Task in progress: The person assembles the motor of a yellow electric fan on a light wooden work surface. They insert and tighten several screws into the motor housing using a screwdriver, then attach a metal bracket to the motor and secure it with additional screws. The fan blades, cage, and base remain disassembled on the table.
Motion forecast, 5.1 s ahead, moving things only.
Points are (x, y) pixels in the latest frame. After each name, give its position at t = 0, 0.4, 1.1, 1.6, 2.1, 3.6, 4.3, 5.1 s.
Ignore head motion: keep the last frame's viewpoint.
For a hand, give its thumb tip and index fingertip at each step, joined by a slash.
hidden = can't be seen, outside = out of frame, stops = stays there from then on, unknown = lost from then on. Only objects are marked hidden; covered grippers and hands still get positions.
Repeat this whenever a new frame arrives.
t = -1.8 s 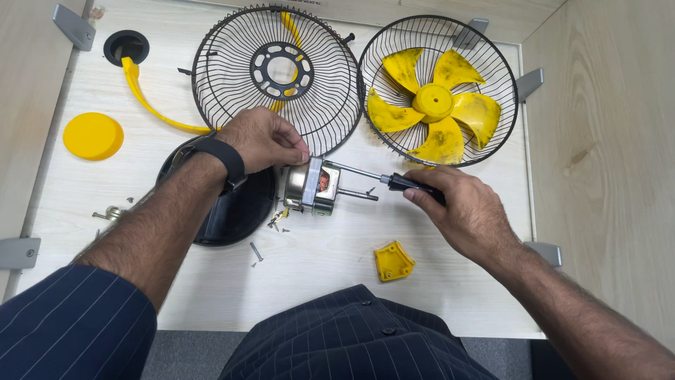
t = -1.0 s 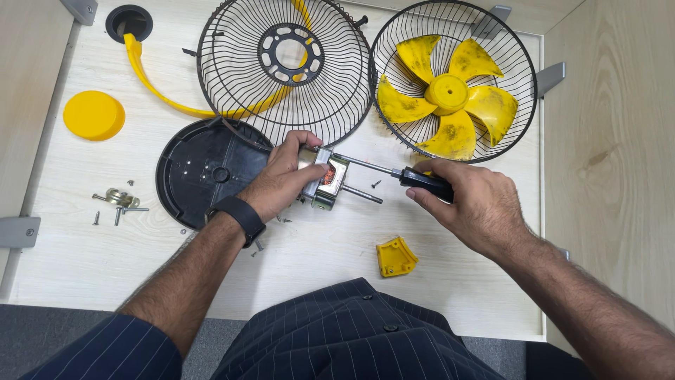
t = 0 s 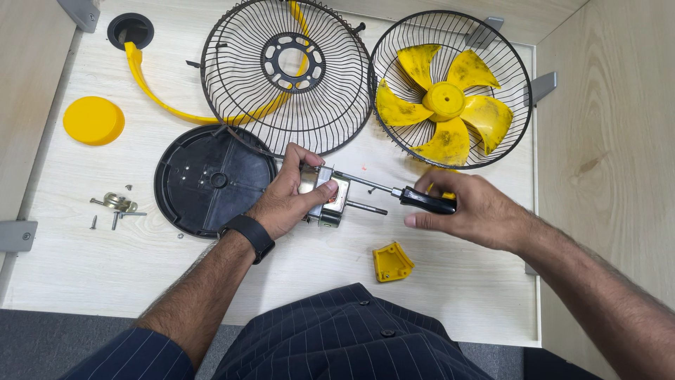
black-handled screwdriver: (398, 193) (398, 191) (398, 191) (398, 186) (396, 192) (402, 180) (404, 183) (409, 176)
right hand: (413, 219)/(419, 199) (422, 198)/(426, 208) (416, 204)/(430, 212) (424, 193)/(431, 208) (424, 208)/(438, 222) (431, 193)/(440, 189) (436, 198)/(442, 191) (452, 166)/(451, 173)

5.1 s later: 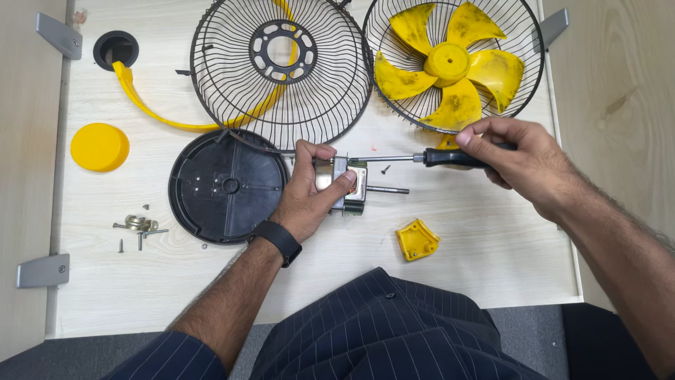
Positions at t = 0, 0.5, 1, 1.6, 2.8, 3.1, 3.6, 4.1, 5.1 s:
black-handled screwdriver: (421, 157) (421, 159) (420, 159) (418, 164) (419, 162) (411, 160) (412, 173) (416, 167) (425, 170)
left hand: (351, 173)/(329, 158) (352, 171)/(331, 155) (349, 172)/(330, 156) (350, 173)/(329, 159) (352, 174)/(330, 159) (344, 169)/(324, 156) (348, 173)/(329, 157) (347, 175)/(327, 157) (338, 166)/(329, 160)
right hand: (464, 140)/(465, 147) (468, 164)/(468, 155) (470, 167)/(479, 146) (474, 171)/(479, 147) (478, 142)/(473, 154) (464, 164)/(467, 158) (444, 203)/(449, 174) (448, 176)/(451, 170) (426, 187)/(446, 198)

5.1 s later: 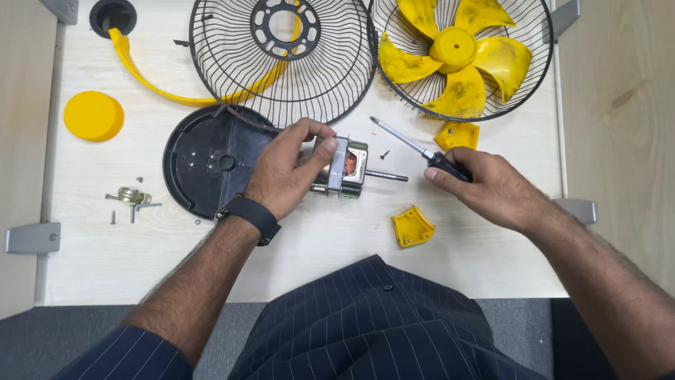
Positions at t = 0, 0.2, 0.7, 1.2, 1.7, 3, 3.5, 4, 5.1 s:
black-handled screwdriver: (428, 155) (411, 127) (371, 132) (358, 142) (342, 145) (368, 128) (370, 131) (411, 122) (416, 122)
metal fan motor: (340, 166) (343, 165) (342, 163) (346, 167) (345, 163) (355, 151) (358, 144) stops
silver bolt: (133, 214) (133, 214) (133, 214) (133, 214) (133, 214) (133, 214) (133, 214) (133, 214) (140, 198)
left hand: (339, 144)/(330, 138) (340, 147)/(334, 130) (342, 148)/(337, 134) (339, 142)/(335, 140) (326, 141)/(324, 137) (241, 176)/(239, 162) (354, 168)/(321, 131) (278, 181)/(260, 161) (139, 210)/(130, 208)
right hand: (428, 172)/(448, 186) (384, 173)/(406, 160) (356, 166)/(359, 152) (320, 186)/(366, 138) (326, 183)/(359, 138) (339, 163)/(377, 128) (352, 161)/(375, 126) (383, 143)/(406, 123) (404, 134)/(411, 134)

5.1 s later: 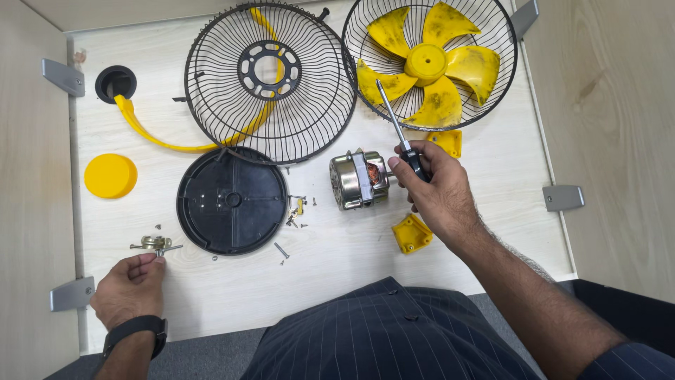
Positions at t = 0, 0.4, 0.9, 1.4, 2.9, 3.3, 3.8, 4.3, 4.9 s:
black-handled screwdriver: (406, 147) (411, 158) (385, 193) (437, 185) (428, 180) (425, 188) (415, 188) (409, 189) (396, 188)
metal fan motor: (359, 178) (361, 182) (356, 175) (357, 187) (363, 171) (370, 167) (369, 165) stops
silver bolt: (159, 255) (164, 261) (353, 204) (392, 195) (389, 181) (388, 192) (377, 191) (372, 190) hidden
left hand: (160, 268)/(151, 267) (167, 270)/(162, 268) (345, 210)/(343, 199) (358, 220)/(353, 157) (358, 159)/(343, 144) (348, 188)/(340, 183) (363, 195)/(359, 187) (364, 195)/(358, 189) (349, 193)/(346, 187)
right hand: (396, 161)/(403, 157) (387, 167)/(393, 165) (353, 212)/(353, 205) (401, 191)/(400, 190) (397, 182)/(399, 186) (391, 188)/(396, 195) (384, 186)/(385, 193) (381, 190)/(383, 192) (364, 195)/(377, 192)

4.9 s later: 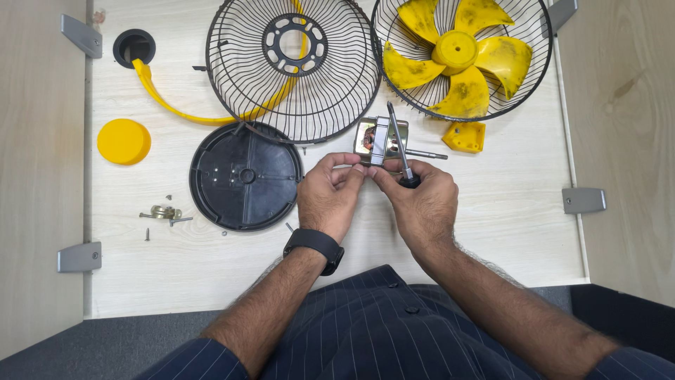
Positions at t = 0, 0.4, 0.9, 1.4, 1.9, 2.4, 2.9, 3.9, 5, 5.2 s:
black-handled screwdriver: (407, 172) (408, 168) (410, 165) (412, 164) (410, 164) (395, 169) (377, 166) (395, 156) stops
small metal nut: (224, 233) hidden hidden hidden (360, 166) hidden hidden hidden hidden hidden
left hand: (358, 173)/(354, 166) (291, 209)/(290, 203) (224, 240)/(211, 239) (244, 247)/(237, 248) (356, 164)/(354, 158) (359, 162)/(352, 143) (356, 164)/(352, 145) (357, 160)/(353, 155) (357, 168)/(357, 164) (357, 167)/(357, 163)
right hand: (373, 176)/(387, 174) (375, 174)/(394, 178) (378, 173)/(394, 178) (378, 173)/(395, 176) (377, 172)/(392, 178) (380, 177)/(391, 167) (378, 183)/(386, 161) (376, 179)/(377, 143) stops

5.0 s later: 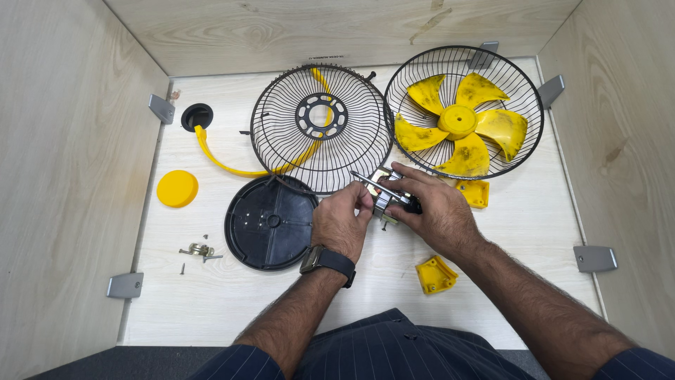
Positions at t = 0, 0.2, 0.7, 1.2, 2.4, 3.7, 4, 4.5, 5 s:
black-handled screwdriver: (402, 198) (402, 199) (403, 198) (402, 197) (403, 198) (406, 200) (405, 199) (406, 198) (405, 212)
left hand: (369, 209)/(369, 206) (369, 209)/(369, 205) (372, 202)/(363, 197) (373, 203)/(370, 203) (370, 205)/(360, 193) stops
right hand: (388, 217)/(391, 190) (387, 217)/(390, 189) (389, 216)/(392, 190) (388, 215)/(389, 187) (388, 215)/(391, 188) (390, 215)/(391, 188) (390, 216)/(391, 187) (391, 216)/(392, 186) (386, 222)/(407, 183)

